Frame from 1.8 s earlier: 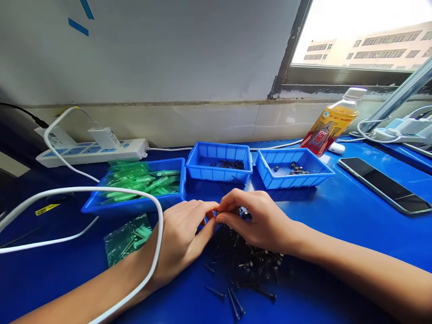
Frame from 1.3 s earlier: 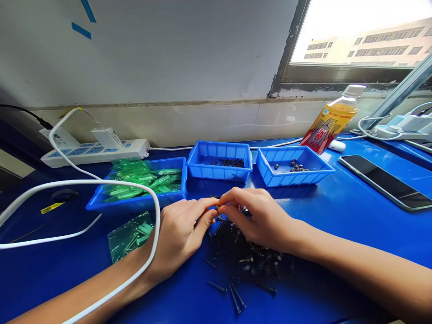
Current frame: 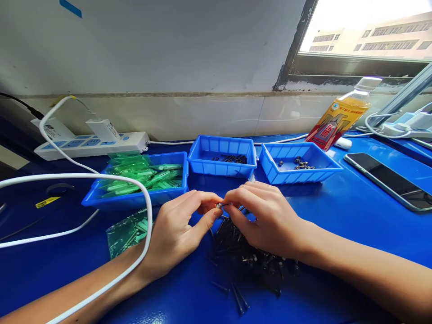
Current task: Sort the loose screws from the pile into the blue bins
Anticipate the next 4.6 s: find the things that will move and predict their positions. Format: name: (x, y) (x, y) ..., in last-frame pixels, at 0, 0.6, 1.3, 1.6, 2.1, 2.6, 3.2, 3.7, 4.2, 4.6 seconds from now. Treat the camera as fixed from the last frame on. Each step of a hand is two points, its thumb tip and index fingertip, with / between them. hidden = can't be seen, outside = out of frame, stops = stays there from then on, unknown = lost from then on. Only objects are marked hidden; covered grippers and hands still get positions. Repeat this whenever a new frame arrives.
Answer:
left hand: (219, 207)/(223, 205) (218, 207)/(219, 205) (218, 206)/(218, 206) (219, 206)/(217, 209) (218, 208)/(218, 207) (220, 209)/(220, 212) stops

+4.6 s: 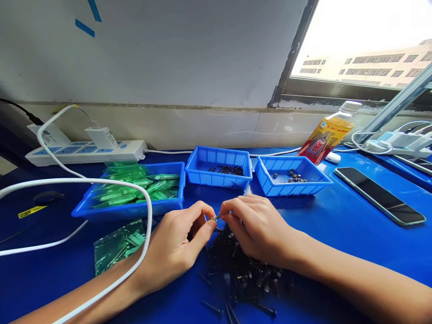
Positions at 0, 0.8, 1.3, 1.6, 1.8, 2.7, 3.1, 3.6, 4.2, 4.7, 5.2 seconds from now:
left hand: (217, 222)/(215, 229) (216, 219)/(213, 237) (217, 222)/(215, 237) (218, 222)/(217, 226) (217, 220)/(215, 232) (218, 225)/(215, 231) (216, 223)/(216, 233) (217, 225)/(218, 227) (216, 222)/(217, 217) (216, 219)/(216, 231) (216, 221)/(217, 229)
right hand: (228, 215)/(223, 221) (225, 218)/(224, 225) (225, 216)/(222, 223) (225, 215)/(223, 224) (222, 218)/(219, 221) (221, 222)/(221, 224) (222, 221)/(222, 224) (222, 220)/(221, 222) (224, 216)/(222, 220) (222, 219)/(222, 224) (219, 219)/(221, 222)

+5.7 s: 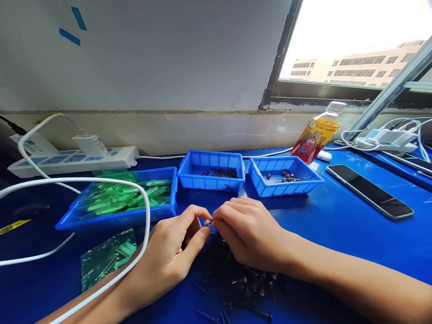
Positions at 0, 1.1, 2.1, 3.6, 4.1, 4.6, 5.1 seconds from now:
left hand: (209, 227)/(210, 226) (206, 226)/(208, 233) (206, 224)/(206, 241) (207, 225)/(209, 232) (213, 230)/(211, 230) (207, 229)/(208, 238) (209, 235)/(209, 229)
right hand: (213, 223)/(218, 231) (212, 225)/(217, 231) (216, 223)/(215, 229) (212, 222)/(217, 226) (214, 218)/(218, 216) (215, 227)/(209, 221) (215, 220)/(212, 217)

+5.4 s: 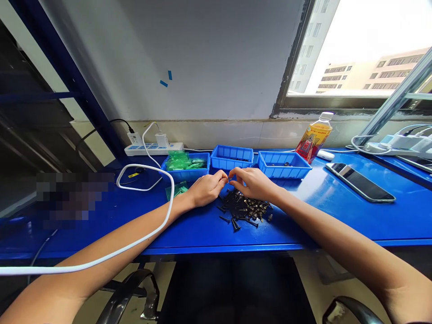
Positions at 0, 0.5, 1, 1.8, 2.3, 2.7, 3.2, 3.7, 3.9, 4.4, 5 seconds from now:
small black screw with silver fitting: (227, 178) (229, 180) (228, 178) (228, 179) (227, 179) (228, 178) (268, 149) (259, 152) (252, 159) (330, 141) (298, 133)
left hand: (226, 179)/(226, 185) (229, 184)/(228, 180) (227, 179)/(225, 184) (228, 182)/(225, 188) (228, 185)/(227, 182) (228, 180)/(225, 185) (214, 196)/(223, 197) (206, 192)/(217, 191) (211, 189)/(218, 192) (221, 188)/(222, 190) (216, 181)/(217, 184)
right hand: (230, 182)/(228, 178) (232, 179)/(229, 179) (230, 181)/(227, 178) (230, 181)/(229, 182) (229, 181)/(229, 182) (230, 181)/(228, 179) (268, 149)/(266, 156) (257, 153)/(257, 162) (251, 157)/(252, 166) (331, 141)/(331, 141) (299, 133)/(293, 138)

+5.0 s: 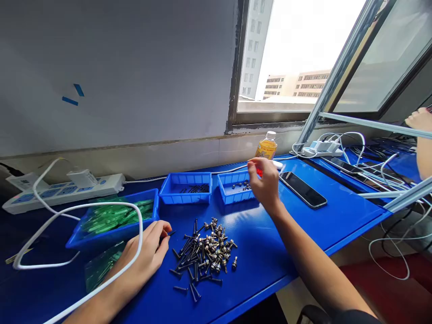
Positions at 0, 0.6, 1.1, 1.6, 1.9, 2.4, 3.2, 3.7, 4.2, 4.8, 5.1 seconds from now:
small black screw with silver fitting: (248, 163) (195, 226) (194, 227) (194, 226) (195, 225) (194, 226) (193, 227) (191, 222) (185, 218) stops
left hand: (165, 235)/(169, 236) (186, 228)/(186, 235) (191, 230)/(197, 229) (189, 228)/(198, 229) (189, 227)/(198, 229) (189, 228)/(193, 233) (189, 228)/(196, 229) (185, 228)/(192, 223) (179, 227)/(185, 219) stops
right hand: (249, 164)/(246, 167) (197, 226)/(202, 227) (194, 229)/(200, 231) (195, 226)/(197, 227) (196, 223)/(197, 227) (196, 224)/(197, 228) (195, 228)/(198, 232) (193, 221)/(193, 220) (185, 220)/(183, 218) stops

